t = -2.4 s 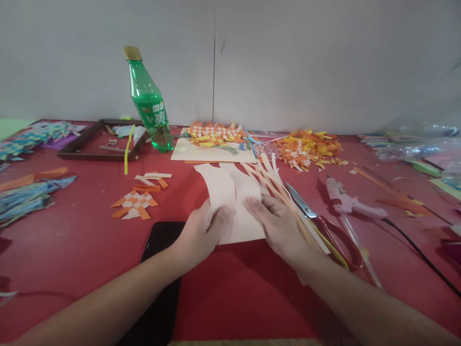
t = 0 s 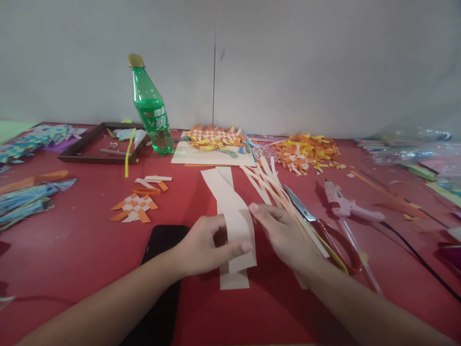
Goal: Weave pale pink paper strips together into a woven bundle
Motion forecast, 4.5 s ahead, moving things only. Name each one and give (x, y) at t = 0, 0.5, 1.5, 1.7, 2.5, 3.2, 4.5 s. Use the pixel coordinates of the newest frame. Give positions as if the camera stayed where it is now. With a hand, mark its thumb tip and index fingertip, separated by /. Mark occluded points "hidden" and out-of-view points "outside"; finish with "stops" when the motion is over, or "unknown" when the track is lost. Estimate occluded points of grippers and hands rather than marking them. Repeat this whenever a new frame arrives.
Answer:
pale pink paper strip: (234, 213) (235, 221) (287, 226) (290, 222) (290, 223) (295, 208) (305, 191)
left hand: (249, 243)/(248, 238) (201, 186)/(199, 185) (226, 217)/(227, 209) (229, 215)/(231, 213) (221, 211)/(231, 211) (230, 214)/(230, 211) (236, 217)/(230, 210)
right hand: (250, 203)/(241, 215) (254, 216)/(266, 231) (232, 234)/(226, 212) (238, 225)/(231, 219) (238, 225)/(231, 225) (246, 222)/(239, 215) (242, 215)/(240, 220)

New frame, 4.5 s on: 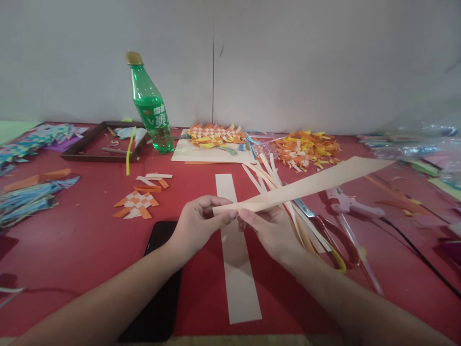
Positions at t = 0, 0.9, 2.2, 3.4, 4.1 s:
pale pink paper strip: (303, 186) (301, 185) (311, 184) (306, 183) (305, 182)
left hand: (235, 213)/(229, 206) (236, 214)/(230, 208) (226, 207)/(215, 195) (235, 210)/(231, 214) (237, 215)/(229, 204)
right hand: (240, 211)/(239, 216) (240, 210)/(240, 219) (250, 201)/(252, 211) (245, 206)/(245, 217) (243, 208)/(248, 223)

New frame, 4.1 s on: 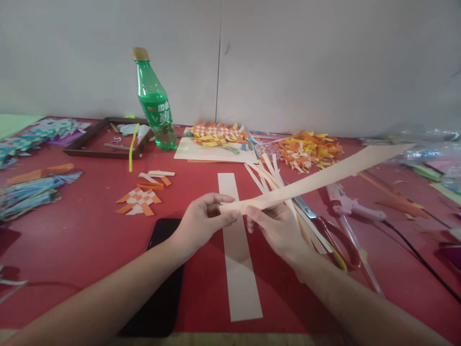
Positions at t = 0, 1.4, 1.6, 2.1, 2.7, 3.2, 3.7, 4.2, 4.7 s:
pale pink paper strip: (310, 183) (311, 177) (318, 178) (302, 174) (299, 171) (285, 172) (268, 177) (267, 182) (266, 183)
left hand: (240, 214)/(232, 203) (243, 214)/(238, 204) (242, 215)/(239, 217) (241, 213)/(238, 212) (240, 213)/(239, 219) (241, 213)/(239, 222) (241, 213)/(236, 221) stops
right hand: (246, 207)/(250, 222) (239, 219)/(241, 222) (237, 221)/(235, 221) (244, 212)/(243, 218) (241, 213)/(240, 215) (244, 213)/(243, 215) (248, 204)/(254, 210) (242, 216)/(241, 217) (242, 216)/(240, 217)

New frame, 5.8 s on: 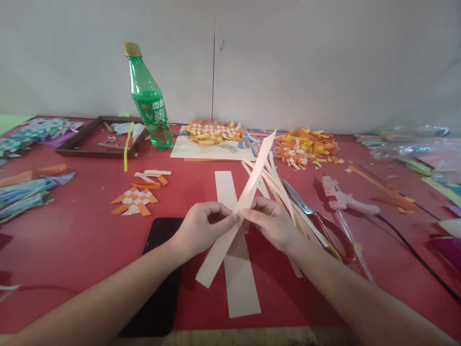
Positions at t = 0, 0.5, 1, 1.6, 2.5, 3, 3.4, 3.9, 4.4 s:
pale pink paper strip: (243, 204) (241, 210) (240, 218) (233, 228) (226, 251) (225, 257) (220, 261) (218, 264) (215, 267)
left hand: (239, 215)/(235, 225) (240, 217)/(233, 226) (241, 220)/(232, 227) (242, 219)/(234, 225) (242, 219)/(234, 228) (245, 221)/(232, 231) (242, 224)/(228, 233) (241, 220)/(235, 227) (242, 220)/(234, 222)
right hand: (242, 211)/(242, 216) (242, 210)/(238, 212) (241, 217)/(238, 217) (241, 214)/(240, 219) (241, 210)/(244, 216) (244, 207)/(254, 217) (249, 199)/(255, 207) (241, 207)/(242, 214) (244, 203)/(249, 214)

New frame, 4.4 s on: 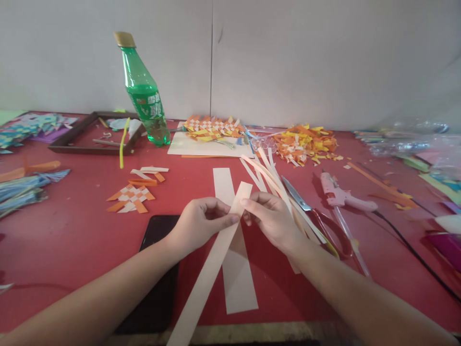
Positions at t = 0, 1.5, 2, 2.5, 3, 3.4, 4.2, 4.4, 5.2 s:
pale pink paper strip: (212, 264) (223, 265) (227, 270) (233, 255) (273, 252) (265, 271) (269, 278) (269, 278) (265, 270)
left hand: (240, 217)/(232, 219) (239, 218)/(235, 194) (247, 237)/(248, 210) (236, 208)/(229, 181) (222, 194)/(216, 180) (240, 220)/(232, 215) (238, 217)/(236, 225) (238, 219)/(234, 228) (221, 194)/(217, 202)
right hand: (241, 200)/(247, 211) (234, 213)/(236, 220) (257, 185)/(256, 194) (243, 199)/(245, 209) (249, 216)/(259, 223) (236, 211)/(239, 214) (238, 214)/(240, 218) (237, 216)/(240, 220) (239, 215)/(239, 216)

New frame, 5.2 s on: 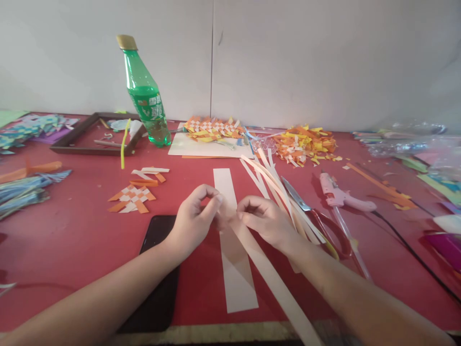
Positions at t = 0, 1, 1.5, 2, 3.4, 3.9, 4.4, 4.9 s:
pale pink paper strip: (265, 269) (251, 244) (254, 248) (258, 255) (232, 214) (232, 212) (207, 188) (180, 178)
left hand: (222, 194)/(218, 202) (230, 197)/(226, 203) (230, 194)/(226, 204) (242, 209)/(237, 214) (229, 197)/(225, 208) (242, 219)/(237, 219) (219, 188)/(216, 198) (193, 172)/(186, 186)

